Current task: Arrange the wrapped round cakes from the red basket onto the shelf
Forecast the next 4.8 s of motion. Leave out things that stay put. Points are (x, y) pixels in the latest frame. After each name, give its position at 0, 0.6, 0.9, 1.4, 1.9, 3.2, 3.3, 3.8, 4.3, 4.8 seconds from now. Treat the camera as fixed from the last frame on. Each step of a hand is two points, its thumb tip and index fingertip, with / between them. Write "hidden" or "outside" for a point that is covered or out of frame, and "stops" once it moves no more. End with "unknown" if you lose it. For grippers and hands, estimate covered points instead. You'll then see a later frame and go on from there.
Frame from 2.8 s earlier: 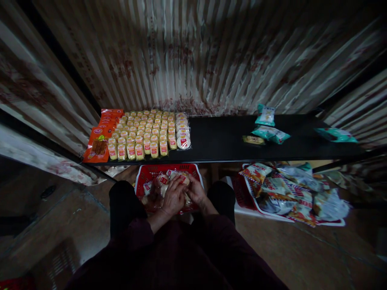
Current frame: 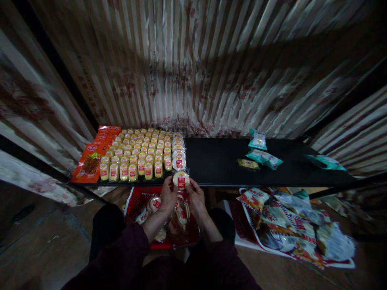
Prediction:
wrapped round cake with red label: (181, 180) (182, 177) (181, 173) (183, 171) (181, 167) stops
left hand: (177, 185)/(174, 177) (175, 187)/(174, 175) (176, 185)/(175, 173) (176, 184)/(177, 173) (176, 180)/(175, 168) (176, 183)/(178, 170) (176, 183)/(179, 170) (178, 182)/(181, 168) (178, 183)/(181, 171) (177, 186)/(181, 173)
right hand: (186, 182)/(187, 178) (187, 179)/(188, 174) (186, 176)/(188, 172) (188, 175)/(189, 170) (187, 169)/(187, 166) (183, 166)/(187, 163) (184, 166)/(187, 163) (185, 165)/(189, 162) (184, 167)/(191, 162) (186, 170)/(190, 164)

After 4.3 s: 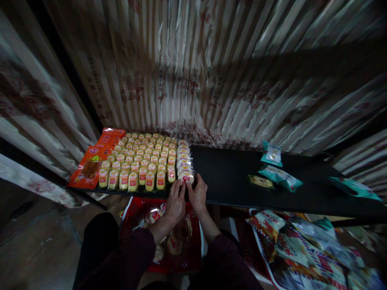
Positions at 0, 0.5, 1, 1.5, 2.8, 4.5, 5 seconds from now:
right hand: (189, 180)/(197, 175) (191, 184)/(195, 177) (175, 179)/(173, 171) (171, 174)/(168, 166) (182, 239)/(179, 229) (185, 237)/(180, 227) (186, 227)/(182, 225)

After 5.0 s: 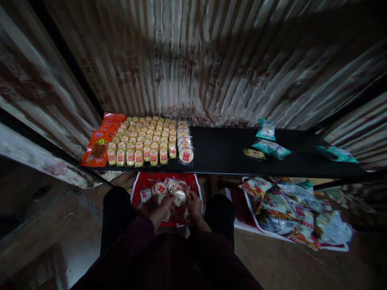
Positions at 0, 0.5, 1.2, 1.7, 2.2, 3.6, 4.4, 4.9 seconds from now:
wrapped round cake with red label: (179, 197) (177, 190) (180, 181) (174, 183) (177, 183) (189, 175) stops
left hand: (176, 195)/(177, 195) (174, 189)/(171, 185) (172, 177)/(174, 179) (170, 179)/(174, 179) (175, 182)/(175, 178) (187, 183)/(184, 180) (187, 182)/(185, 180) (184, 180)/(185, 178)
right hand: (187, 193)/(184, 193) (186, 188)/(184, 187) (186, 186)/(185, 181) (181, 196)/(176, 190) (184, 196)/(180, 189) (197, 179)/(197, 173) (184, 190)/(185, 177) (189, 189)/(189, 177)

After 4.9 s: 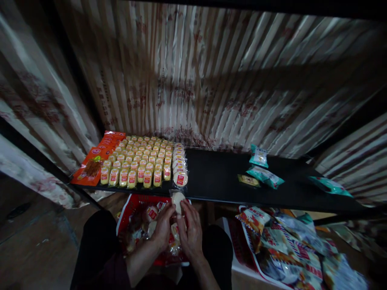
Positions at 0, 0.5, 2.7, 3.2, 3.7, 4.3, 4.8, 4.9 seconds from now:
wrapped round cake with red label: (178, 201) (186, 203) hidden (191, 148) stops
left hand: (175, 206)/(176, 203) (182, 214)/(183, 204) unknown
right hand: (180, 216)/(181, 202) (191, 209)/(189, 205) unknown

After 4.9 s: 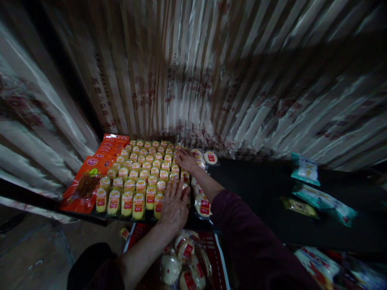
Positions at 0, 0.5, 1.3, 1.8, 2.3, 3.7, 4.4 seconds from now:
left hand: (189, 206)/(190, 189) (184, 202)/(188, 192) (188, 205)/(190, 189) (181, 235)/(186, 215) (178, 245)/(180, 223) (174, 229)/(176, 211) (176, 214)/(174, 193)
right hand: (177, 156)/(177, 151) (173, 158)/(174, 153) (175, 156)/(176, 150) (196, 155)/(190, 153) (201, 191)/(191, 181) (180, 206)/(179, 192) (174, 191)/(179, 179)

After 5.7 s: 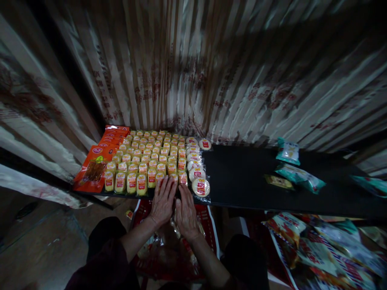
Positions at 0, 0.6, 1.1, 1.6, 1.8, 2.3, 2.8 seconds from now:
wrapped round cake with red label: (201, 187) (201, 187) (201, 187) (201, 187) (201, 187) (197, 178) (195, 174)
left hand: (175, 198)/(177, 183) (173, 198)/(176, 184) (180, 228)/(183, 210) (183, 251)/(188, 237) (200, 221)/(204, 203) (200, 206)/(202, 189) (203, 199)/(203, 183)
right hand: (177, 201)/(179, 186) (177, 204)/(178, 189) (184, 230)/(181, 215) (191, 237)/(184, 226) (213, 206)/(213, 191) (207, 186)/(205, 175) (206, 174)/(203, 166)

